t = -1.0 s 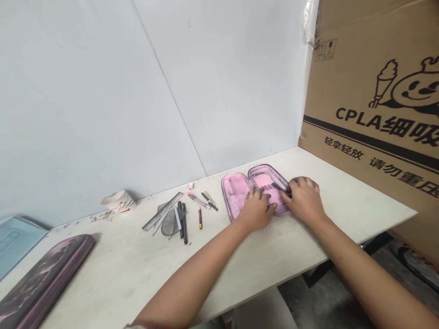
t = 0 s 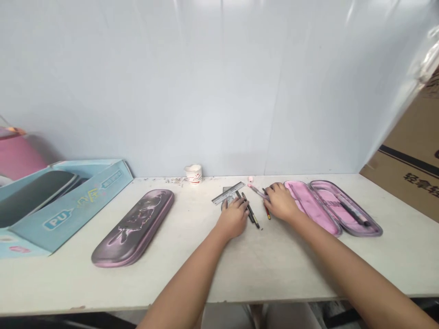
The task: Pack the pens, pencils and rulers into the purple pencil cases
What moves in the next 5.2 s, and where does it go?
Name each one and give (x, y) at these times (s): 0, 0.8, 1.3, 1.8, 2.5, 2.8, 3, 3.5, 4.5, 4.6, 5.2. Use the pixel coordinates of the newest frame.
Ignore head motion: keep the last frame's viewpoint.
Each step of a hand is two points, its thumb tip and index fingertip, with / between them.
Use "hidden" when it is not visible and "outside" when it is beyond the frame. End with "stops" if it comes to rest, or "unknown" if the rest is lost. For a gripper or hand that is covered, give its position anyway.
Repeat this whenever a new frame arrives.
pink and white pen: (257, 191) (243, 195) (245, 211) (247, 196) (247, 198) (233, 197) (237, 199) (239, 200) (252, 205) (251, 205) (256, 205)
lilac pen barrel: hidden hidden hidden hidden hidden (263, 201) (258, 211) stops
dark ink cartridge: (281, 200) (281, 200) hidden hidden hidden hidden hidden hidden (262, 201) stops
left hand: (248, 212)/(250, 203) (247, 199)/(251, 201) (245, 193)/(250, 198) (240, 192)/(240, 193) (245, 196)/(243, 196) (243, 193)/(238, 198) (248, 199)/(242, 199) (252, 202)/(243, 201) (255, 208)/(255, 205) (254, 208)/(254, 204) (259, 208)/(259, 204)
right hand: (265, 198)/(266, 194) (250, 211)/(249, 207) (273, 190)/(276, 190) (260, 200)/(259, 197) (262, 197)/(261, 196) (265, 200)/(268, 199) (273, 193)/(275, 194) (280, 200)/(283, 199) (267, 200)/(263, 201) (268, 199)/(264, 200) (259, 203)/(261, 191)

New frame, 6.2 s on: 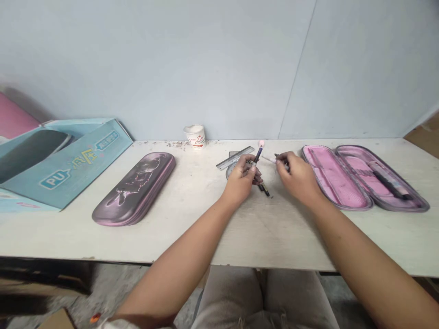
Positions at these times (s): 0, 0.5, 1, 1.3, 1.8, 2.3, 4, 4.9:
pink and white pen: (254, 163) (258, 168) (266, 171) (263, 167) (265, 167) (265, 168) (244, 153) (276, 170)
lilac pen barrel: (270, 160) (280, 158) hidden hidden hidden hidden hidden hidden
dark ink cartridge: (259, 154) (263, 165) hidden hidden hidden hidden hidden hidden
left hand: (256, 169)/(257, 163) (255, 176)/(261, 169) (257, 179)/(261, 172) (252, 174)/(258, 167) (254, 175)/(258, 170) (256, 174)/(259, 168) (255, 159)/(260, 162) (280, 177)/(274, 193)
right hand: (278, 164)/(276, 162) (292, 155)/(283, 156) (279, 158)/(281, 169) (278, 160)/(278, 166) (276, 163)/(273, 161) (280, 158)/(279, 169) (264, 170)/(270, 172) (281, 157)/(274, 160)

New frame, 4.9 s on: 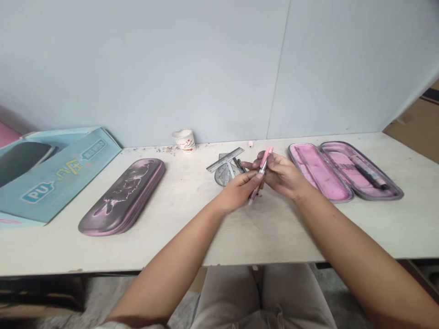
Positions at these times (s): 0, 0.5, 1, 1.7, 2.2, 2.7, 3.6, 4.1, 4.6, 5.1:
pink and white pen: (261, 171) (321, 135) (335, 153) (348, 171) stops
short black pencil: (267, 156) (267, 156) (267, 156) (267, 156) (263, 160) (352, 166) hidden hidden hidden hidden
short beige pencil: (277, 158) (277, 158) (277, 158) (277, 158) (277, 158) (277, 158) (277, 158) (277, 158) (258, 157) (277, 165)
left hand: (265, 177)/(261, 193) (322, 150)/(319, 160) (346, 161)/(345, 162) (260, 170)/(261, 166) (265, 159)/(265, 164) (367, 180)/(364, 168) (279, 179)/(281, 171) (250, 177)/(254, 173) (250, 170)/(251, 176) (253, 162)/(251, 173)
right hand: (265, 158)/(259, 161) (320, 137)/(306, 146) (352, 160)/(355, 163) (267, 157)/(270, 155) (265, 166)/(266, 163) (366, 168)/(363, 166) (353, 176)/(353, 172) (278, 161)/(278, 162) (253, 159)/(255, 160) (289, 164)/(284, 165)

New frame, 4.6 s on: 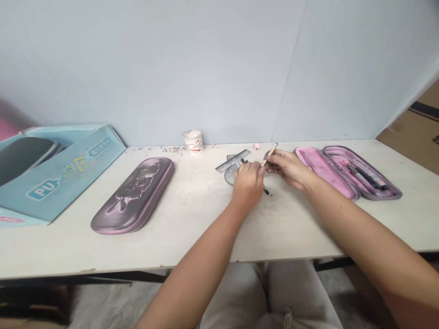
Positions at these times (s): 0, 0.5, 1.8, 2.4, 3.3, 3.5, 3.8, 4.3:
short beige pencil: (270, 155) (285, 165) (287, 165) (281, 176) (276, 170) (272, 171) (272, 167) (280, 175)
small pink-white pencil sharpener: (257, 146) (257, 146) (282, 162) (275, 168) (268, 168) (265, 168) (265, 166) (271, 172)
left hand: (263, 167)/(262, 173) (265, 160)/(262, 171) (284, 163)/(285, 162) (279, 174)/(280, 171) (273, 171)/(273, 170) (270, 172)/(270, 170) (270, 168)/(269, 167) (273, 175)/(274, 171)
right hand: (267, 157)/(267, 158) (299, 163)/(294, 164) (300, 169)/(294, 170) (283, 172)/(289, 185) (280, 173)/(280, 179) (276, 172)/(276, 180) (276, 168)/(275, 171) (277, 169)/(283, 181)

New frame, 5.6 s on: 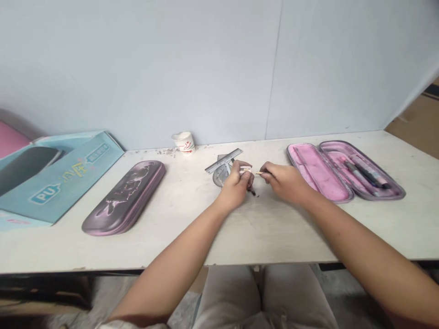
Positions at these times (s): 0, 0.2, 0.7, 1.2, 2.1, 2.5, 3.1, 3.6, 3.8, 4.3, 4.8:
short beige pencil: (258, 173) (261, 167) (259, 168) (261, 167) (346, 150) hidden hidden hidden hidden hidden hidden
small pink-white pencil sharpener: (244, 172) (238, 166) (242, 169) (240, 167) (302, 169) (322, 173) (177, 169) (116, 153) (134, 137) (141, 147) (148, 157)
white paper cup: (184, 142) (184, 142) (184, 142) (184, 142) (184, 142) (184, 142) (184, 142) (181, 157) (178, 165) (179, 164) (186, 148)
left hand: (251, 171)/(250, 169) (246, 165)/(244, 165) (250, 168)/(248, 167) (247, 165)/(246, 165) (312, 172)/(307, 170) (332, 178)/(330, 176) (183, 169)/(185, 168) (121, 153)/(126, 151) (140, 145)/(141, 141) (162, 161)/(164, 157) (149, 161)/(157, 155)
right hand: (264, 175)/(262, 177) (266, 171)/(263, 174) (260, 174)/(263, 175) (260, 173)/(260, 165) (344, 154)/(343, 154) (355, 159)/(353, 160) (216, 150)/(218, 151) (180, 154)/(185, 154) (178, 164)/(184, 163) (180, 163)/(185, 163) (186, 147)/(189, 143)

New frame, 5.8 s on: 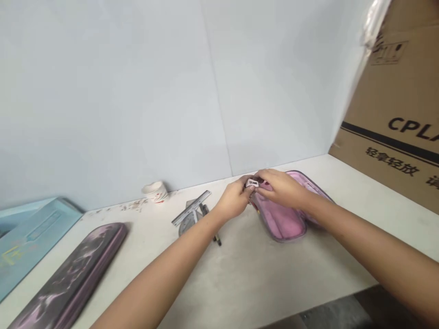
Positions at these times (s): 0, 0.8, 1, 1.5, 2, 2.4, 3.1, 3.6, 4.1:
short red pencil with yellow end: (255, 207) (255, 207) (255, 207) (244, 207) (231, 206) (287, 194) (328, 216) stops
small pink-white pencil sharpener: (252, 183) (294, 180) stops
left hand: (255, 186)/(259, 179) (282, 173)/(285, 172) (260, 177)/(265, 176) (227, 210)/(233, 208) (228, 206)/(232, 214) (284, 196)/(288, 200) (278, 215)/(280, 212) (201, 237)/(209, 226) (201, 235)/(206, 220)
right hand: (258, 187)/(255, 181) (296, 173)/(292, 172) (283, 175)/(280, 175) (243, 206)/(245, 204) (232, 210)/(233, 208) (290, 198)/(291, 197) (282, 208)/(284, 205) (217, 225)/(222, 223) (226, 220)/(230, 217)

